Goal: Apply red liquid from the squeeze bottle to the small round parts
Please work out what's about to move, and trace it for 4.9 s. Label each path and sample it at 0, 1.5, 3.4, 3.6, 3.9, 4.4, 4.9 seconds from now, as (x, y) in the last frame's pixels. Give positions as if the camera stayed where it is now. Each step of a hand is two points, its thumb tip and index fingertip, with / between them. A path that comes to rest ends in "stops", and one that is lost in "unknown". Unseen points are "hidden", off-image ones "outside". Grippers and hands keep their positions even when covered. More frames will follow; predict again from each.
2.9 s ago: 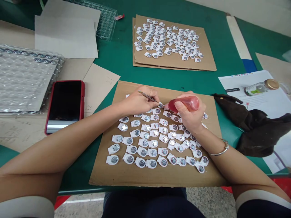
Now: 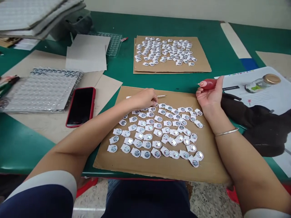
red squeeze bottle: (209, 84) (186, 91) stops
metal tweezers with yellow end: (159, 97) hidden (165, 104) (164, 104) (165, 105) (167, 113) (169, 111)
long dark metal tweezers: hidden outside outside outside outside (206, 147) (220, 151)
small round part on white tab: (155, 104) hidden (171, 108) (170, 108) (171, 110) (176, 116) (176, 116)
right hand: (224, 75)/(206, 82) outside outside (277, 147)/(277, 153) (282, 140)/(277, 134) (186, 131)/(189, 123) (197, 132)/(200, 125)

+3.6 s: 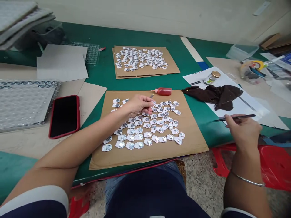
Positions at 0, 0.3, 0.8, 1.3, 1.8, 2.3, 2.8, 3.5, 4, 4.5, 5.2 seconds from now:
metal tweezers with yellow end: (147, 101) (149, 102) (151, 107) (152, 105) (154, 104) (186, 89) (211, 98) (212, 97) (211, 99) (211, 98) (209, 100)
long dark metal tweezers: (234, 118) (241, 113) (180, 125) (188, 124) (215, 114) (263, 95) (255, 113) (248, 109) (245, 109) (242, 109) (244, 109)
small round part on white tab: (153, 103) (154, 105) (159, 109) (158, 109) (159, 107) (195, 91) (217, 101) (216, 102) stops
left hand: (154, 105)/(156, 102) (155, 106)/(157, 104) (160, 110)/(162, 108) (159, 111)/(161, 109) (160, 110)/(162, 109) (195, 93)/(196, 92) (217, 103)/(218, 102) (218, 104)/(218, 104) stops
right hand: (225, 117)/(226, 121) (222, 109)/(220, 107) (167, 116)/(167, 110) (174, 115)/(174, 109) (204, 108)/(206, 103) (249, 89)/(246, 87) (242, 108)/(239, 106) (235, 105)/(233, 103) (232, 106)/(230, 104) (228, 107)/(227, 104) (232, 105)/(228, 104)

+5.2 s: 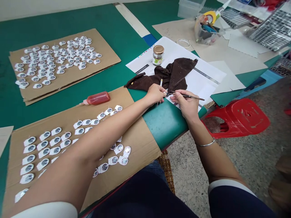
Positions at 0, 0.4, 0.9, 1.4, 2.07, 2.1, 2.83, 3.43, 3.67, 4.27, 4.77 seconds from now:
red squeeze bottle: (97, 99) (97, 99) (97, 99) (97, 99) (97, 99) (97, 99) (97, 99) (97, 99) (97, 99) (105, 98) (139, 41)
metal tweezers with yellow end: (160, 91) (159, 91) (159, 92) (159, 92) (129, 94) (124, 91) (74, 110) (61, 113) (18, 130) outside outside
long dark metal tweezers: (187, 96) (192, 95) (193, 95) (195, 94) (181, 103) (181, 103) (157, 97) (154, 101) (152, 103) stops
small round part on white tab: (165, 94) (165, 93) (165, 93) (165, 93) (140, 90) (136, 89) (91, 120) (79, 123) stops
left hand: (167, 95)/(168, 94) (167, 94)/(169, 94) (166, 94)/(168, 94) (167, 94)/(168, 94) (143, 91)/(143, 90) (137, 91)/(137, 90) (92, 123)/(87, 121) (78, 121)/(77, 123) (38, 124)/(43, 125) unknown
right hand: (178, 93)/(176, 91) (182, 91)/(181, 90) (186, 90)/(185, 88) (188, 89)/(188, 86) (174, 99)/(173, 93) (173, 99)/(172, 94) (161, 93)/(160, 87) (117, 97)/(118, 87) (102, 100)/(104, 88) (104, 104)/(104, 93) (137, 53)/(139, 56)

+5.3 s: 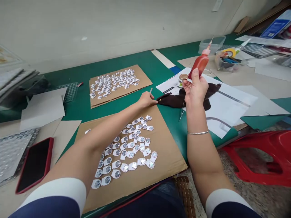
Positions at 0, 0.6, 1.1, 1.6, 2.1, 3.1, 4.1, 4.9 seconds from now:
red squeeze bottle: (199, 65) (197, 65) (182, 72) (155, 90) (154, 94) hidden hidden (154, 95)
metal tweezers with yellow end: (150, 93) (153, 95) (117, 107) (48, 135) (51, 145) (63, 151) (64, 153) (43, 141)
left hand: (158, 103)/(154, 101) (158, 98)/(156, 99) (118, 106)/(125, 105) (55, 126)/(54, 130) (51, 138)/(51, 134) (64, 143)/(64, 145) (68, 141)/(67, 142) (49, 138)/(54, 136)
right hand: (199, 68)/(192, 72) (199, 68)/(188, 73) (182, 75)/(178, 78) (160, 89)/(155, 91) (156, 94)/(154, 95) unknown

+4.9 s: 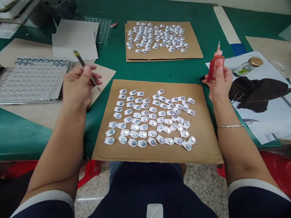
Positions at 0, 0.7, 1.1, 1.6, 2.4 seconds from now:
red squeeze bottle: (216, 67) (226, 64) (216, 51) (187, 66) (178, 75)
metal tweezers with yellow end: (87, 71) (85, 81) (118, 81) (146, 108) (146, 117)
left hand: (92, 70)/(98, 70) (96, 88)/(97, 88) (130, 85)/(132, 80) (151, 106)/(155, 103) (147, 109)/(151, 109)
right hand: (221, 67)/(217, 68) (251, 56)/(219, 62) (248, 26)/(208, 52) (187, 57)/(181, 68) (172, 71)/(172, 76)

